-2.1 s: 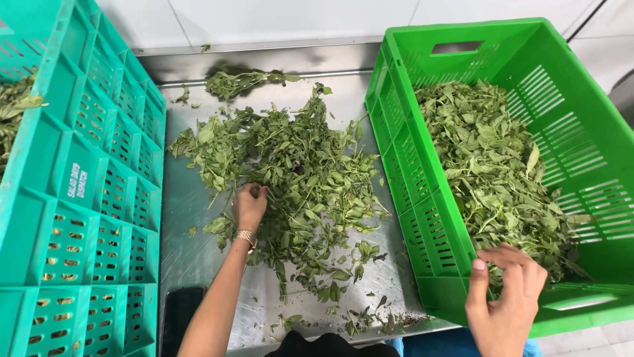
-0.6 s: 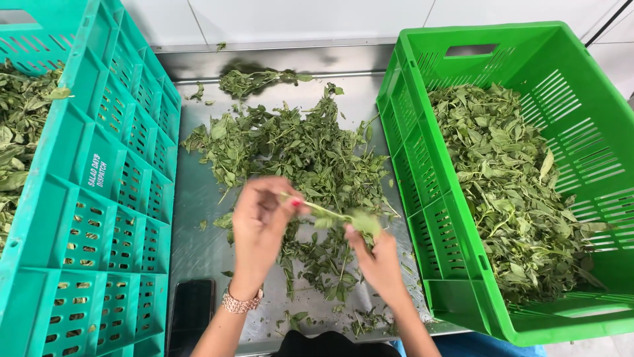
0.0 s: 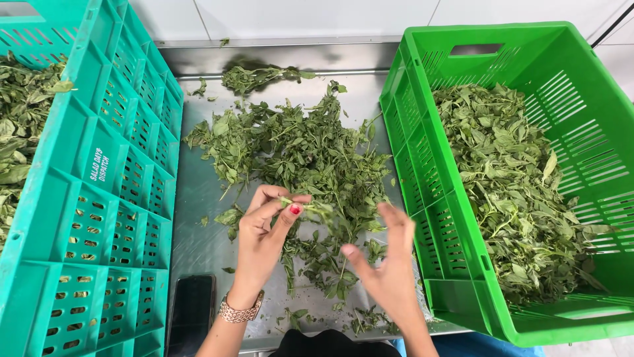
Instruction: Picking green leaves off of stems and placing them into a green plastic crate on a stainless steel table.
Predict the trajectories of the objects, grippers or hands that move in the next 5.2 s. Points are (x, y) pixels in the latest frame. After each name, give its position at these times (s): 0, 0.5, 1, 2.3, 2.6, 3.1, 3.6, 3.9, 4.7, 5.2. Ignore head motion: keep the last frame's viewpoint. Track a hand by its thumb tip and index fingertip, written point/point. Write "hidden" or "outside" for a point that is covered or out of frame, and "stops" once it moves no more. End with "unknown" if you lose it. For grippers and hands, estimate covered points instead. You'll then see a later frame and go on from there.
leafy herb sprig with long pale stem: (312, 208) (320, 245) (323, 242) (324, 250) (327, 253) (336, 261) (345, 268) (337, 277) (340, 292) (331, 296)
left hand: (298, 208)/(305, 200) (321, 229)/(333, 221) (308, 251)/(327, 227) (298, 231)/(309, 220) (298, 233)/(309, 223) (301, 235)/(311, 226) (342, 277)/(336, 237) (349, 293)/(346, 246) (342, 294)/(346, 279) (340, 291)/(340, 286)
right hand: (344, 247)/(375, 208) (319, 257)/(320, 243) (328, 261)/(327, 264) (380, 281)/(380, 268) (362, 270)/(367, 246) (364, 264)/(369, 243) (365, 272)/(369, 264) (360, 282)/(354, 272) (360, 282)/(359, 279) (372, 294)/(365, 287)

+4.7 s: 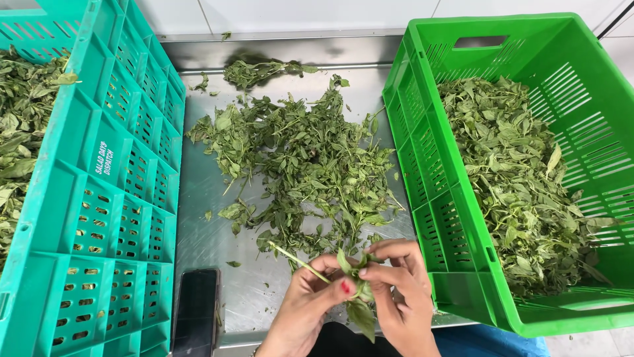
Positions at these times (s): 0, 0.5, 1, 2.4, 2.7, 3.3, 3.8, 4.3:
leafy herb sprig with long pale stem: (345, 282) (335, 285) (337, 281) (334, 265) (322, 262) (361, 286) (278, 218) (316, 227)
small tuft of green leaves: hidden hidden hidden hidden hidden hidden (363, 330) (526, 244)
left hand: (346, 284)/(351, 270) (345, 281)/(345, 276) (346, 280)/(348, 279) (337, 269)/(337, 262) (336, 274)/(338, 265) (335, 280)/(342, 265) (305, 243)/(306, 240) (310, 256)/(316, 246)
right hand: (365, 272)/(364, 269) (376, 284)/(370, 277) (360, 294)/(365, 278) (360, 297)/(363, 267) (345, 284)/(343, 276) (344, 287)/(338, 280) (358, 332)/(356, 349) (508, 229)/(529, 213)

